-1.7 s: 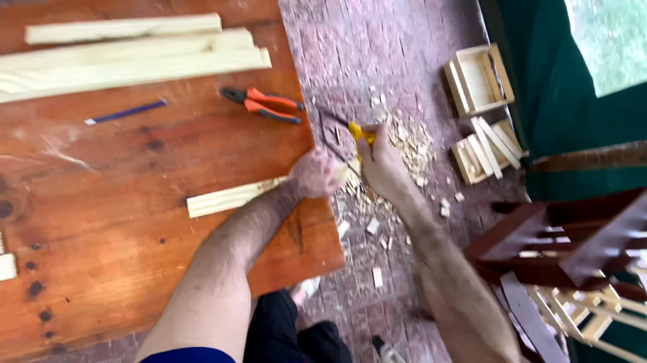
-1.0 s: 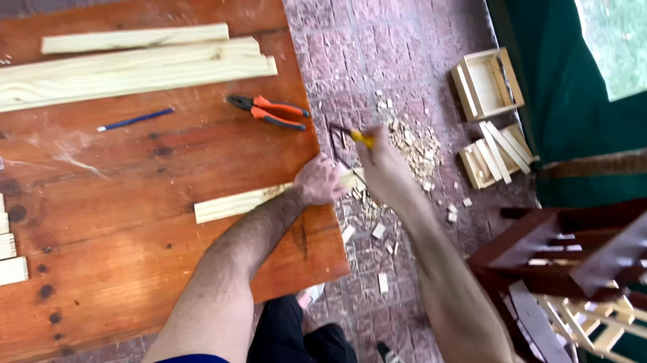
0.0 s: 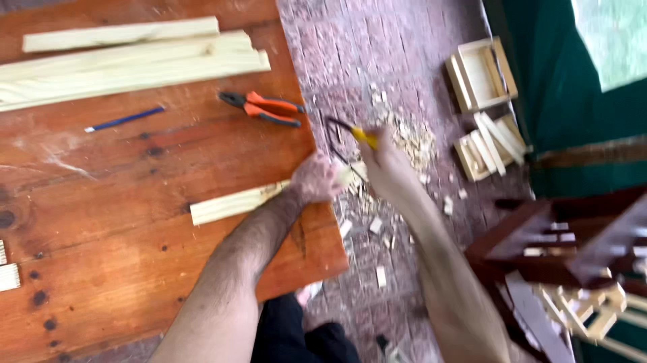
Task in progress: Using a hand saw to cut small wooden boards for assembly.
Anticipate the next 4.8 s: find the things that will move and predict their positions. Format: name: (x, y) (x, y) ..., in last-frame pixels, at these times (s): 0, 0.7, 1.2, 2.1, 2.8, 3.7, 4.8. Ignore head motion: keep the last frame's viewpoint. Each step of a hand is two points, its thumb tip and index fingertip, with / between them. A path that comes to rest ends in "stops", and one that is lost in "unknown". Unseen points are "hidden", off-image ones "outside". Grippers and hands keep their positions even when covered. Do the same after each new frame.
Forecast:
yellow-handled hacksaw: (354, 136) (364, 147) (352, 139) (369, 148) (378, 192) (370, 242) (359, 204)
short pale wooden board: (284, 191) (286, 191) (283, 192) (291, 188) (290, 190) (288, 212) (291, 212)
left hand: (345, 191)/(332, 170) (343, 188)/(330, 168) (347, 192)/(331, 173) (348, 189)/(339, 165) (349, 185)/(331, 175) (339, 211)/(331, 191) (339, 210)/(327, 195)
right hand: (355, 149)/(361, 139) (389, 165)/(389, 149) (360, 154)/(362, 144) (367, 166)/(371, 154) (402, 242)/(393, 268) (395, 302)/(388, 324) (375, 255)/(368, 280)

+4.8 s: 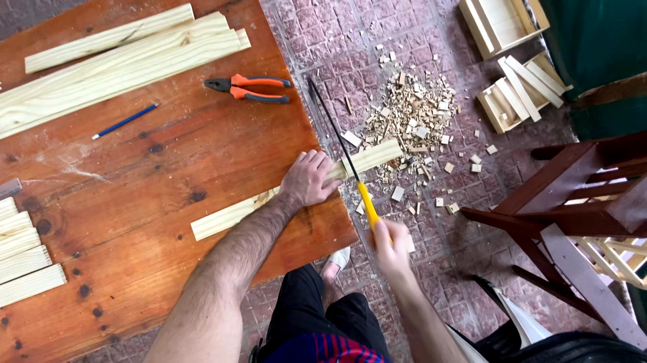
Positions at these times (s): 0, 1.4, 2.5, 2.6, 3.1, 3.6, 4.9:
yellow-handled hacksaw: (354, 173) (357, 192) (354, 181) (354, 173) (345, 155) (339, 145) (348, 175)
right hand: (376, 224)/(371, 249) (380, 235)/(375, 266) (384, 222)/(375, 249) (383, 212)/(371, 236) (375, 187)/(361, 211) (366, 172)/(354, 194) (377, 204)/(368, 240)

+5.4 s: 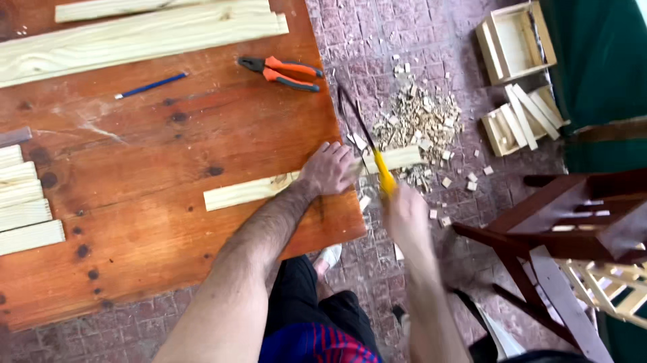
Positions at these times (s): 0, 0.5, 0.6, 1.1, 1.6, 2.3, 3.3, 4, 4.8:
yellow-handled hacksaw: (373, 147) (368, 125) (372, 128) (381, 112) (457, 157) (469, 196) (474, 209) (454, 207) (422, 191)
short pale wooden board: (308, 178) (309, 178) (308, 174) (304, 180) (307, 173) (312, 183) (312, 186) (320, 191) (311, 176)
left hand: (354, 178)/(350, 154) (357, 176)/(349, 154) (356, 176)/(350, 155) (357, 176)/(349, 156) (357, 169)/(352, 151) (328, 189)/(319, 172) (333, 190)/(328, 176) (347, 198)/(346, 173) (356, 179)/(352, 157)
right hand: (394, 174)/(379, 205) (395, 143)/(379, 175) (394, 143)/(381, 181) (406, 121)/(393, 154) (489, 209)/(463, 233) (492, 237)/(472, 256) (500, 263)/(476, 278) (474, 259)/(456, 272) (442, 245)/(427, 266)

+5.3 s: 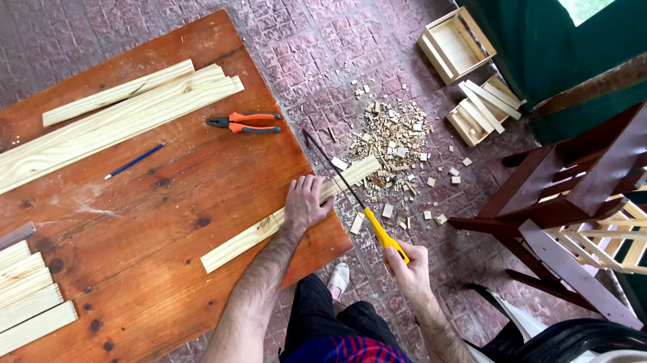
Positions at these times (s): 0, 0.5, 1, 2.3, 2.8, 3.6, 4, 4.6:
yellow-handled hacksaw: (362, 205) (348, 195) (348, 196) (325, 167) (324, 166) (345, 168) (391, 199) (423, 212)
left hand: (334, 196)/(322, 179) (335, 197)/(325, 180) (332, 200)/(322, 183) (342, 210)/(328, 197) (341, 210)/(329, 195) (337, 204)/(325, 189) (341, 205)/(329, 189) (322, 208)/(317, 191)
right hand: (388, 245)/(388, 264) (372, 235)/(377, 231) (371, 239)/(379, 229) (319, 171)/(328, 169) (322, 166)/(329, 164) (354, 197)/(365, 180) (422, 220)/(424, 236) (454, 256)/(449, 273)

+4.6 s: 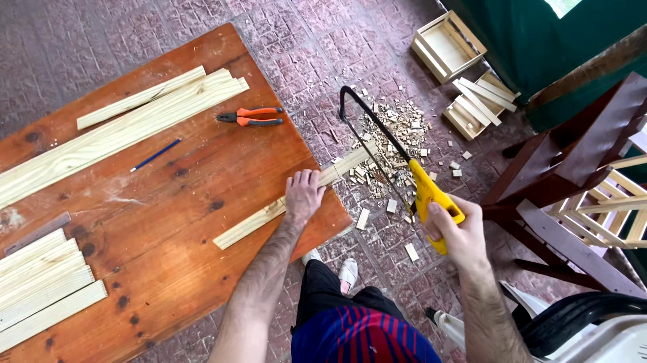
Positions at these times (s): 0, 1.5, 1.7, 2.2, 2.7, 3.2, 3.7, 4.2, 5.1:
yellow-handled hacksaw: (404, 166) (393, 169) (391, 166) (343, 144) (337, 139) (343, 155) (345, 171) (340, 170) (322, 139)
short pale wooden board: (297, 195) (292, 187) (292, 187) (293, 187) (294, 180) (301, 186) (302, 187) (301, 184) (287, 160)
left hand: (324, 190)/(318, 174) (312, 178)/(309, 174) (313, 177)/(309, 175) (315, 177)/(306, 175) (317, 175)/(305, 169) (323, 180)/(312, 170) (329, 183)/(319, 171) (329, 173)/(320, 161) (320, 153)/(305, 141)
right hand: (433, 201)/(430, 217) (414, 198)/(412, 211) (412, 205)/(410, 218) (365, 190)/(363, 201) (356, 182)/(357, 193) (362, 201)/(363, 209) (367, 222)/(368, 229) (365, 199)/(366, 220) (351, 181)/(352, 199)

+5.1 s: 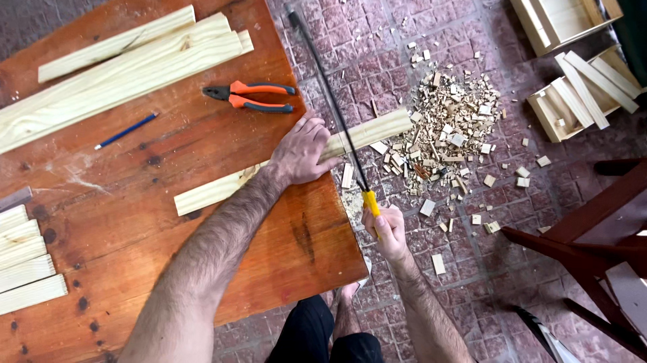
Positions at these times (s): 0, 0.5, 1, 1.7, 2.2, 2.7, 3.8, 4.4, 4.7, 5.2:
yellow-handled hacksaw: (348, 143) (352, 159) (352, 143) (365, 161) (362, 178) (359, 145) (388, 243) (387, 243) (390, 229) (360, 202)
short pale wooden board: (294, 163) (295, 161) (293, 161) (293, 159) (291, 158) (291, 159) (282, 204) (276, 212) (284, 212) (295, 212)
left hand: (343, 161)/(325, 138) (341, 162)/(324, 142) (344, 160)/(325, 137) (345, 159)/(327, 141) (345, 158)/(326, 140) (346, 158)/(328, 138) (335, 186)/(321, 189) (329, 204)/(323, 197) (341, 197)/(337, 190) (349, 205)/(334, 168)
right hand: (377, 217)/(375, 238) (383, 232)/(380, 251) (376, 222)/(372, 243) (382, 237)/(379, 260) (383, 245)/(383, 268) (373, 220)/(371, 246) (419, 348)/(418, 362) (421, 341)/(416, 362) (410, 328)/(407, 343) (385, 278)/(383, 298)

